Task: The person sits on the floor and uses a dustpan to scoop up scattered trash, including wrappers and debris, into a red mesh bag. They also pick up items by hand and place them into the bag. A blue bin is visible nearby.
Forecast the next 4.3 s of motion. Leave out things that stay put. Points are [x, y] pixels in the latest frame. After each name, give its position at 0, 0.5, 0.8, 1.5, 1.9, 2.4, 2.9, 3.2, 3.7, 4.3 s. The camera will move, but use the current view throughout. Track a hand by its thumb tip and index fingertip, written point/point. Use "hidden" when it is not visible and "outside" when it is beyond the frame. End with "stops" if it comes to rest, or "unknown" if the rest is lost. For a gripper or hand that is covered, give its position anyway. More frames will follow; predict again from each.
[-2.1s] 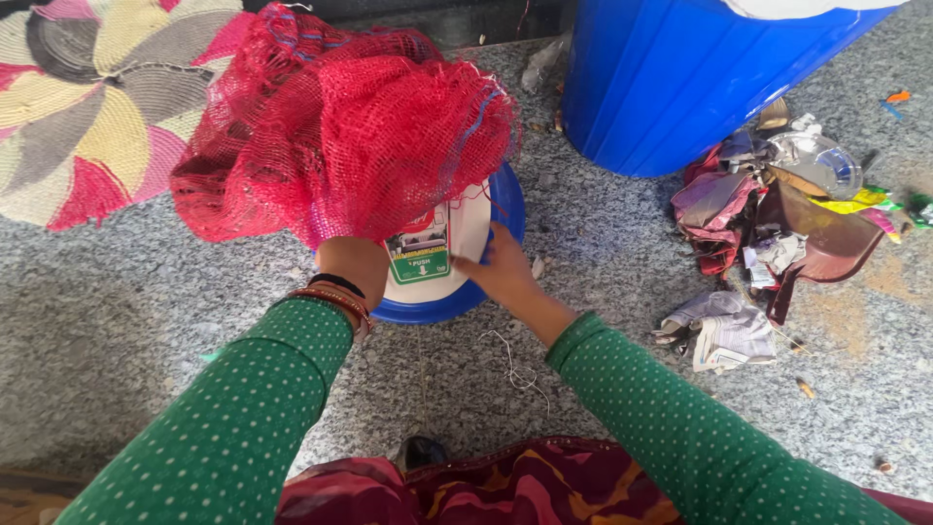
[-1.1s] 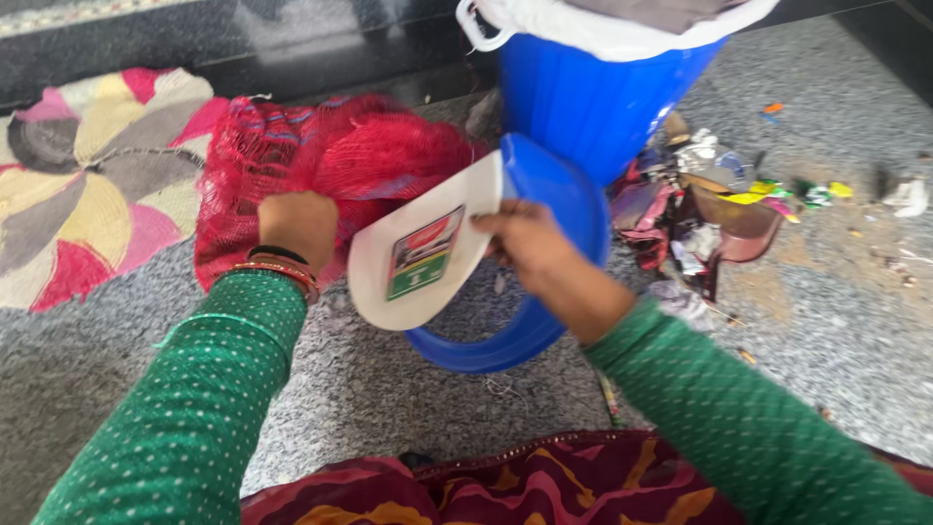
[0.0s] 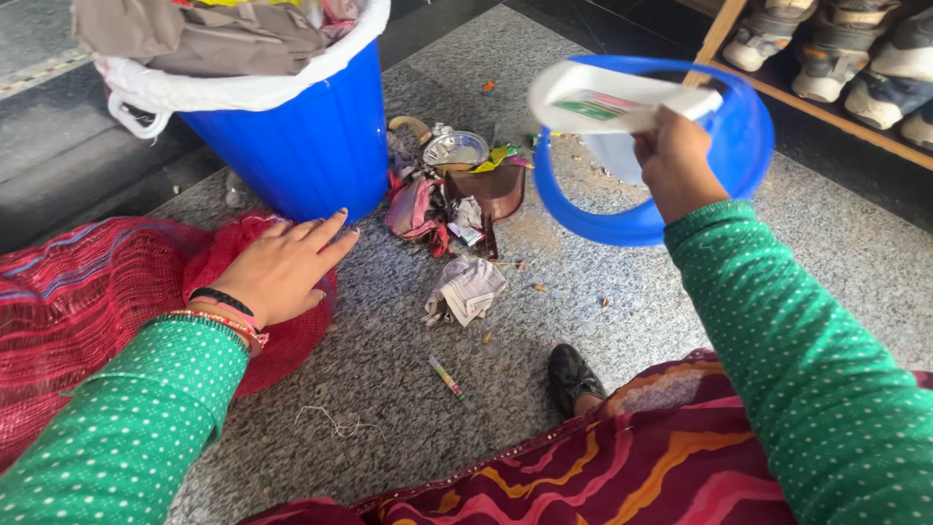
red mesh bag: [131, 299] [131, 299] [131, 299] [93, 329] [84, 332] [101, 330] [125, 327] [93, 327] [63, 353] [84, 359]
blue and white swing bin lid: [652, 143] [738, 230] [726, 233] [630, 255] stops
left hand: [314, 295]/[353, 233] [305, 299]/[339, 239] [299, 309]/[328, 249] [201, 367]/[216, 306] [185, 384]/[189, 341] [181, 401]/[184, 361] [188, 402]/[191, 377] [208, 341]/[182, 334] [201, 270]/[207, 260] [248, 260]/[264, 249]
right hand: [664, 110]/[664, 111] [765, 206]/[758, 198] [745, 217]/[732, 215] [549, 210]/[542, 225] [296, 317]/[322, 273] [278, 350]/[292, 291] [309, 367]/[319, 322] [257, 322]/[277, 312] [271, 407]/[265, 397] [322, 264]/[310, 270]

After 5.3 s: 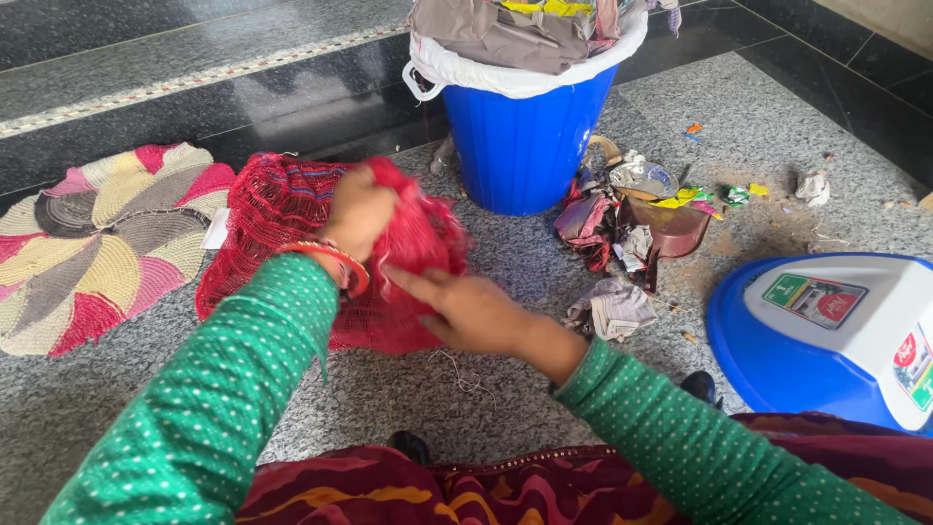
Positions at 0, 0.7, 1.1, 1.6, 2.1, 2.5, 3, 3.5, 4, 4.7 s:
red mesh bag: [338, 255] [346, 247] [344, 246] [342, 247] [360, 251] [373, 260] [372, 264] [359, 256] [365, 269] [361, 250]
left hand: [396, 198]/[407, 185] [304, 134]/[312, 137] [424, 226]/[427, 205] [311, 289]/[311, 286] [377, 345]/[373, 312] [464, 261]/[450, 253] [399, 230]/[413, 226] [443, 226]/[457, 229] [393, 232]/[384, 222] [394, 207]/[405, 198]
right hand: [432, 324]/[394, 271] [423, 361]/[410, 347] [444, 231]/[443, 195] [518, 180]/[524, 175] [533, 158]/[532, 149] [476, 170]/[473, 159] [517, 187]/[522, 162] [462, 226]/[455, 213] [450, 218]/[454, 237] [472, 175]/[479, 130]

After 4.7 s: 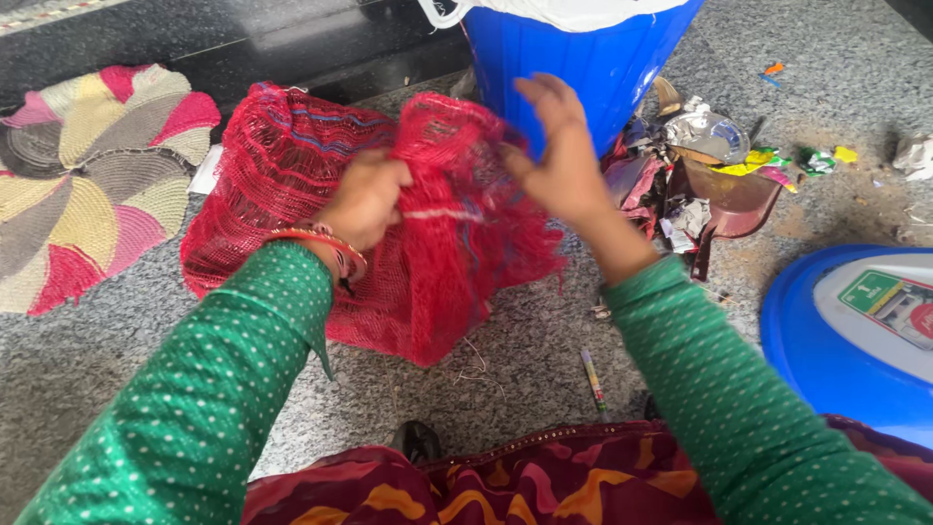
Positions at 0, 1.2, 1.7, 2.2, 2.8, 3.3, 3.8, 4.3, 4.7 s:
red mesh bag: [372, 226] [361, 221] [360, 238] [366, 211] [368, 190] [356, 219] stops
left hand: [410, 176]/[423, 164] [322, 111]/[344, 126] [421, 153]/[439, 158] [383, 92]/[399, 98] [301, 19]/[324, 15] [327, 100]/[360, 102] [384, 213]/[397, 217] [348, 266]/[341, 270] [466, 221]/[431, 209]
right hand: [507, 143]/[520, 85] [456, 280]/[446, 285] [488, 189]/[476, 171] [455, 178]/[459, 153] [411, 358]/[387, 337] [478, 177]/[491, 175] [517, 96]/[507, 83] [493, 99]/[478, 83] [452, 114]/[450, 114]

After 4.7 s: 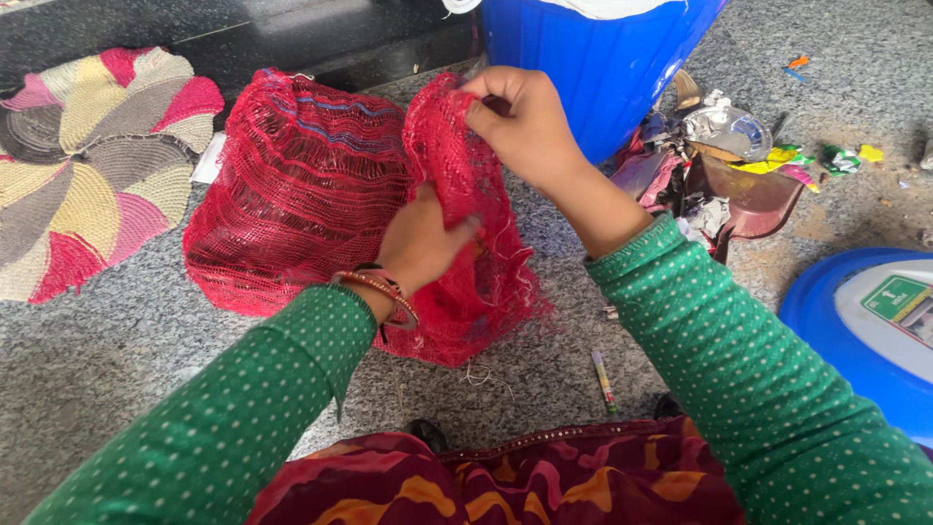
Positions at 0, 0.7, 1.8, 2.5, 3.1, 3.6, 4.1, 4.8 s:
red mesh bag: [364, 219] [390, 216] [383, 210] [394, 200] [395, 198] [382, 202] [367, 166] [363, 197]
crumpled newspaper piece: [693, 317] [693, 317] [637, 209] [580, 162] hidden hidden hidden hidden
left hand: [475, 217]/[438, 203] [455, 141]/[452, 156] [476, 123]/[492, 130] [527, 132]/[542, 130] [510, 82]/[519, 63] [514, 94]/[523, 83] [497, 80]/[514, 73] [505, 105]/[523, 97]
right hand: [462, 105]/[459, 104] [679, 152]/[679, 145] [609, 196]/[607, 187] [548, 161]/[543, 152] [549, 193]/[545, 194] [557, 183]/[554, 180] [537, 204]/[532, 193] [551, 207]/[552, 174]

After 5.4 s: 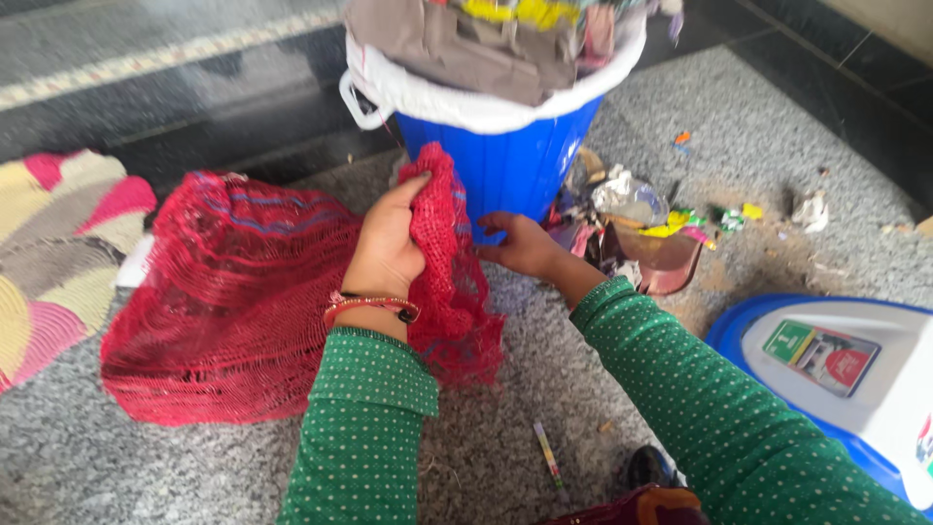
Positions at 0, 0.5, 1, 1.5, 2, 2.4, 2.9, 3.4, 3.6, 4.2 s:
red mesh bag: [292, 299] [301, 292] [336, 269] [330, 267] [321, 277] [309, 269] [337, 271] stops
pink crumpled wrapper: [573, 236] [573, 236] [564, 242] [555, 250] [469, 221] hidden hidden hidden hidden hidden
brown dustpan: [660, 260] [660, 260] [660, 260] [660, 260] [660, 260] [660, 260] [660, 260] [650, 244] [651, 246] [653, 235]
left hand: [426, 173]/[443, 170] [391, 176]/[411, 171] [406, 186]/[429, 180] [392, 181]/[414, 178] [377, 178]/[395, 170] [352, 167]/[378, 162] [394, 184]/[415, 187] [398, 180]/[419, 173] [400, 180]/[420, 175] [399, 176]/[420, 164]
right hand: [476, 255]/[477, 223] [510, 239]/[519, 223] [546, 260]/[573, 235] [557, 255]/[554, 259] [523, 254]/[518, 250] [424, 322]/[424, 315] [470, 258]/[463, 253] [631, 286]/[641, 288] [627, 304]/[640, 301] [628, 279]/[644, 273]

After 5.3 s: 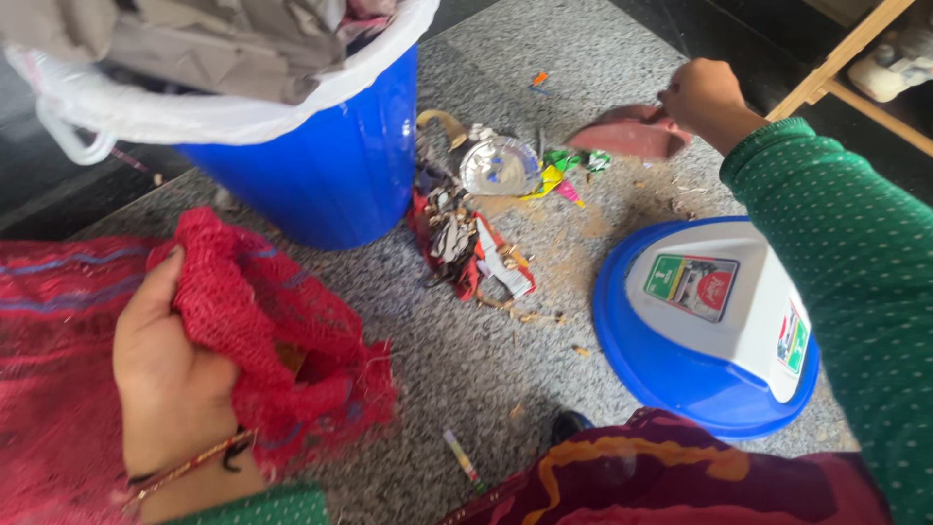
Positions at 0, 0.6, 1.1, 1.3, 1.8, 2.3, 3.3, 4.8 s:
red mesh bag: [175, 357] [228, 312] [241, 302] [235, 302] [222, 305] [202, 319] [168, 321] [194, 299]
brown dustpan: [631, 134] [685, 97] [720, 61] [695, 111] [570, 133] [555, 131] [453, 128] [528, 88]
white crumpled paper ball: [664, 127] [664, 127] [664, 127] [687, 138] [580, 179] [540, 292] stops
round foil plate: [500, 168] [500, 168] [500, 168] [500, 168] [500, 168] [436, 235] [419, 257] [402, 283]
yellow wrapper: [545, 182] [545, 182] [545, 182] [545, 182] [524, 174] [457, 253] stops
green and white wrapper: [596, 160] [596, 160] [596, 160] [596, 160] [556, 154] [498, 247] stops
banana peel: [445, 124] [445, 124] [445, 124] [445, 124] [445, 124] [445, 124] [480, 155] [550, 242]
left hand: [172, 251]/[205, 239] [194, 240]/[223, 230] [195, 250]/[220, 235] [198, 247]/[225, 234] [183, 245]/[213, 235] [181, 262]/[203, 242] [169, 264]/[191, 247] [184, 252]/[205, 238]
right hand: [662, 98]/[674, 97] [714, 83]/[720, 85] [737, 79]/[741, 81] [701, 120]/[712, 127] [562, 99]/[567, 110] [594, 46]/[592, 55] [496, 138]/[485, 134] [544, 103]/[543, 99]

